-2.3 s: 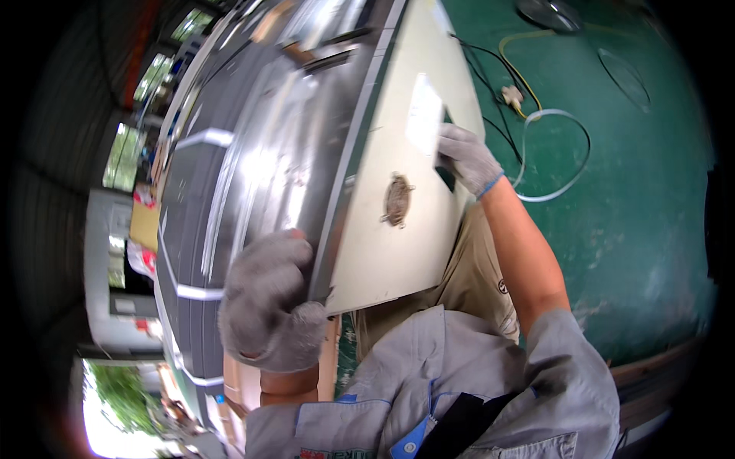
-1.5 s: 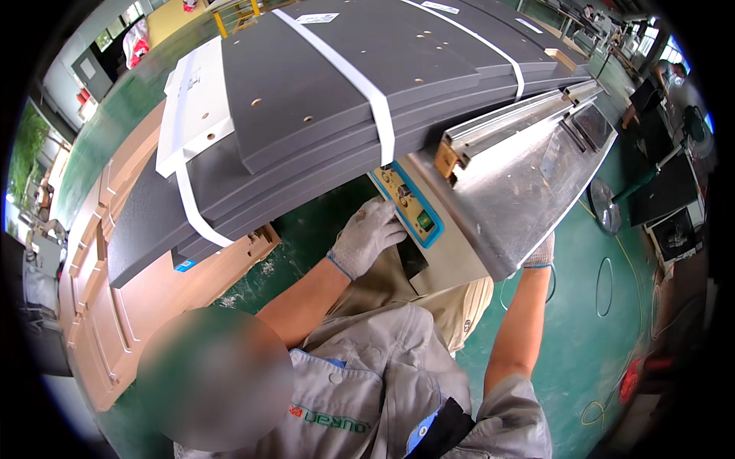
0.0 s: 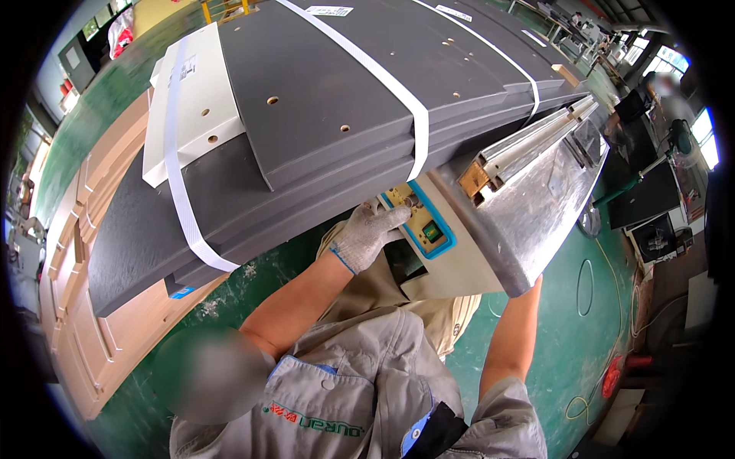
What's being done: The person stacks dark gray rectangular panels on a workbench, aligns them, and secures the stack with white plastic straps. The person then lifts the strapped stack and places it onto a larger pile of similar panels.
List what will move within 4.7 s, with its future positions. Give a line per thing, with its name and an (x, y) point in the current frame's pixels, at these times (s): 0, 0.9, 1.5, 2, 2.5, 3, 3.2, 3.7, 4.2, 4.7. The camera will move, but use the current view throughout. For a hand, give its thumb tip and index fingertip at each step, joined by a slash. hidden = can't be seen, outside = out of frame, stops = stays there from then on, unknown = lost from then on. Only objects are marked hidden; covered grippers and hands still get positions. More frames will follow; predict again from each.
strapped stack of dark gray and white panels: (345, 115) (345, 115) (345, 115) (345, 115) (345, 115) (345, 115) (345, 115) (345, 115) (412, 65) (425, 56)
left hand: (403, 207)/(406, 197) (396, 226)/(400, 190) (394, 224)/(399, 191) (389, 220)/(400, 194) (360, 211)/(374, 202) (327, 273)/(334, 267) (334, 295)/(342, 294) (122, 188)/(149, 216) (199, 141)/(205, 170) (190, 148)/(196, 188)
right hand: (525, 230)/(520, 221) (527, 233)/(521, 224) (532, 228)/(526, 219) (536, 244)/(533, 250) (592, 226)/(594, 216) (551, 201)/(558, 169) (554, 197)/(558, 166) (621, 245)/(587, 221) (574, 70)/(578, 68) (531, 52)/(538, 58)

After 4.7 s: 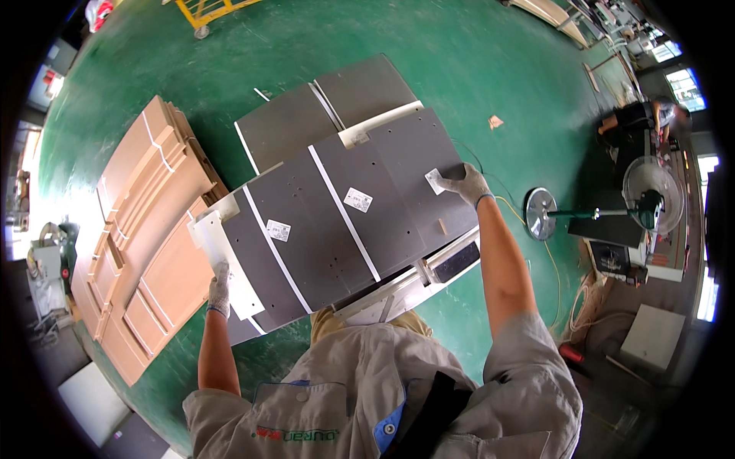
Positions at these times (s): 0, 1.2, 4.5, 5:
strapped stack of dark gray and white panels: (336, 218) (312, 252) hidden hidden
white plastic strap: (325, 106) (339, 113) (478, 168) (406, 192)
left hand: (225, 263)/(230, 270) (212, 300)/(215, 305) unknown
right hand: (441, 181)/(462, 164) (291, 89)/(310, 81) (453, 279)/(452, 272) (434, 255)/(433, 251)

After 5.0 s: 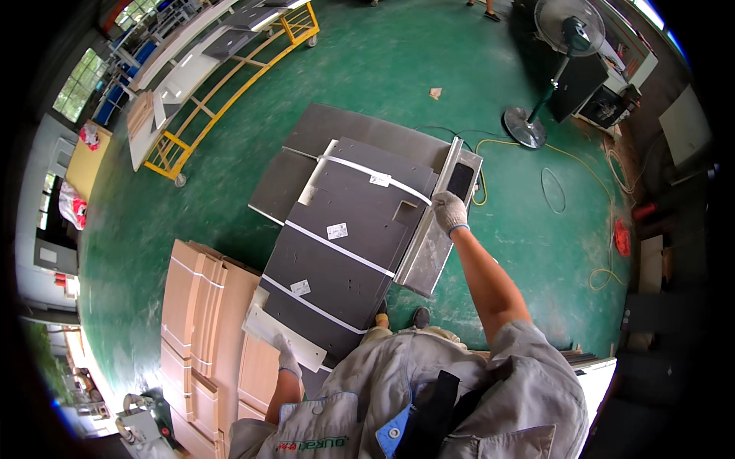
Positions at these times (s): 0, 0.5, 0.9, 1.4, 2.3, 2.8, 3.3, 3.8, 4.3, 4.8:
strapped stack of dark gray and white panels: hidden (334, 258) (341, 261) (339, 260) (317, 278) (352, 318) (361, 238) (385, 228) (418, 243) (407, 232)
white plastic strap: (377, 176) (363, 178) (367, 179) (368, 173) (305, 160) (205, 277) (202, 331) (295, 354) (348, 358) (298, 313)
right hand: (431, 201)/(429, 200) (408, 190)/(414, 174) (388, 172)/(402, 163) (387, 161)/(401, 159) (264, 146)/(265, 153) (166, 271)/(174, 285) (204, 367)/(226, 369) (291, 385)/(306, 383) (327, 391)/(339, 404) (269, 335)/(279, 345)

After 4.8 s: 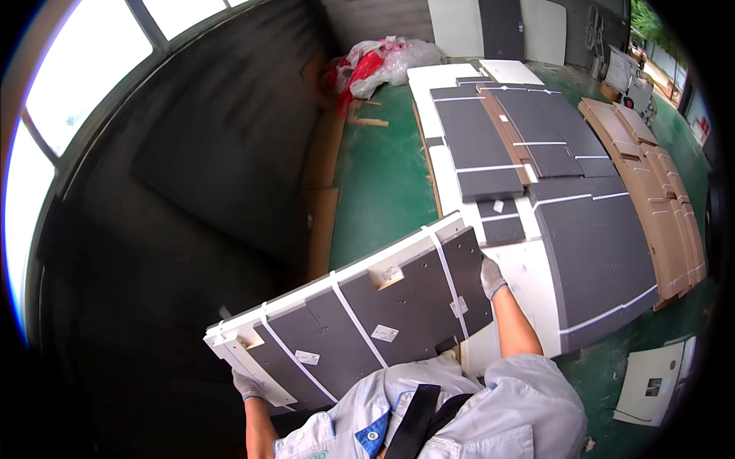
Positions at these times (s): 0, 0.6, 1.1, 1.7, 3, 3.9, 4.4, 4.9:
strapped stack of dark gray and white panels: (354, 321) (368, 307) (360, 312) (364, 302) (372, 310) (393, 290) (391, 296) (386, 282)
strapped gray panel bundle with brown strip: (478, 143) (478, 143) (478, 143) (478, 143) (479, 336) (480, 339) (477, 343) (480, 336)
white plastic strap: (449, 281) (471, 309) (443, 396) (382, 377) (390, 378) (404, 363) (401, 361) (391, 343)
left hand: (239, 363)/(246, 354) (238, 326)/(247, 317) (244, 261)/(257, 259) (346, 199)/(353, 209) (440, 237)/(431, 252) (437, 228)/(429, 245) (435, 233)/(433, 242) (432, 227)/(432, 237)
right hand: (482, 260)/(476, 254) (501, 285)/(497, 281) (495, 408)/(484, 393) (403, 396)/(401, 388) (374, 401)/(375, 393) (402, 387)/(409, 374) (403, 381)/(409, 371) (389, 366)/(392, 359)

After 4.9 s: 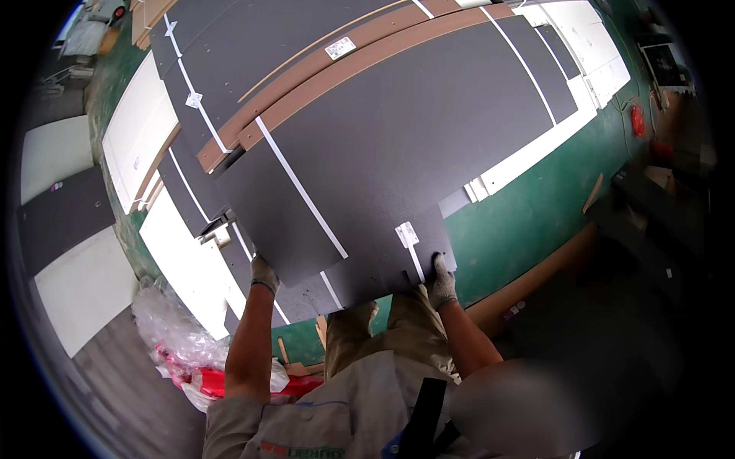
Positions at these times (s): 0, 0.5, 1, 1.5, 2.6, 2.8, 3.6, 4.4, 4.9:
strapped stack of dark gray and white panels: (350, 279) (321, 289) (264, 267) (264, 267) (264, 267) (264, 267) (264, 267) (264, 267) hidden
strapped gray panel bundle with brown strip: (385, 149) (384, 153) (392, 148) (400, 149) (411, 165) (405, 159) (398, 113) stops
white plastic strap: (415, 258) (440, 218) (432, 224) (432, 224) hidden hidden hidden hidden hidden
left hand: (259, 242)/(273, 239) (256, 238)/(277, 238) (275, 257)/(283, 262) (286, 254)/(292, 257) (312, 293)/(331, 269) (320, 284)/(337, 276) (290, 322)/(293, 327) (448, 269)/(440, 254) (612, 135)/(598, 131)
right hand: (441, 255)/(436, 251) (461, 210)/(472, 221) (460, 174)/(473, 178) (467, 150)/(462, 156) (503, 156)/(490, 161) (482, 150)/(497, 163) (432, 285)/(446, 291) (625, 285)/(626, 274) (626, 276)/(622, 281)

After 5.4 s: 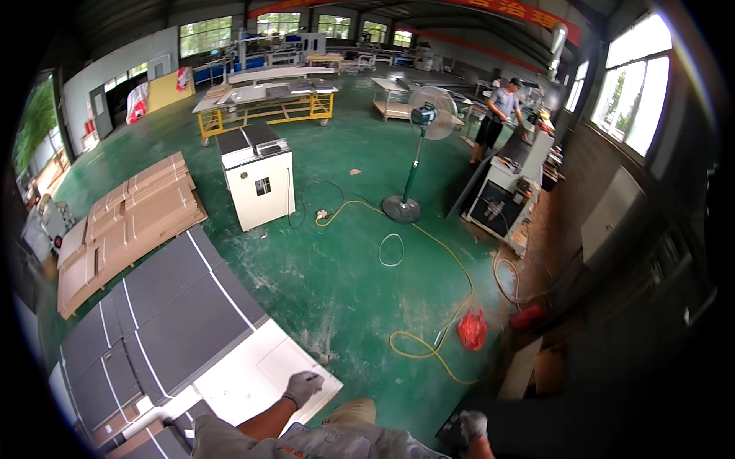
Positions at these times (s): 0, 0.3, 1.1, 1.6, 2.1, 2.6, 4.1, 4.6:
left hand: (322, 379)/(323, 381) (364, 262)/(371, 265) (383, 117)/(382, 108) (360, 80)/(362, 81) (322, 156)/(319, 158) (332, 109)/(331, 112) (345, 103)/(344, 105) (368, 96)/(367, 97)
right hand: (461, 413)/(461, 418) (469, 336)/(470, 338) (439, 197)/(441, 200) (384, 171)/(386, 175) (375, 143)/(375, 146) (371, 134)/(373, 137) (379, 123)/(380, 126) (397, 98)/(398, 100)

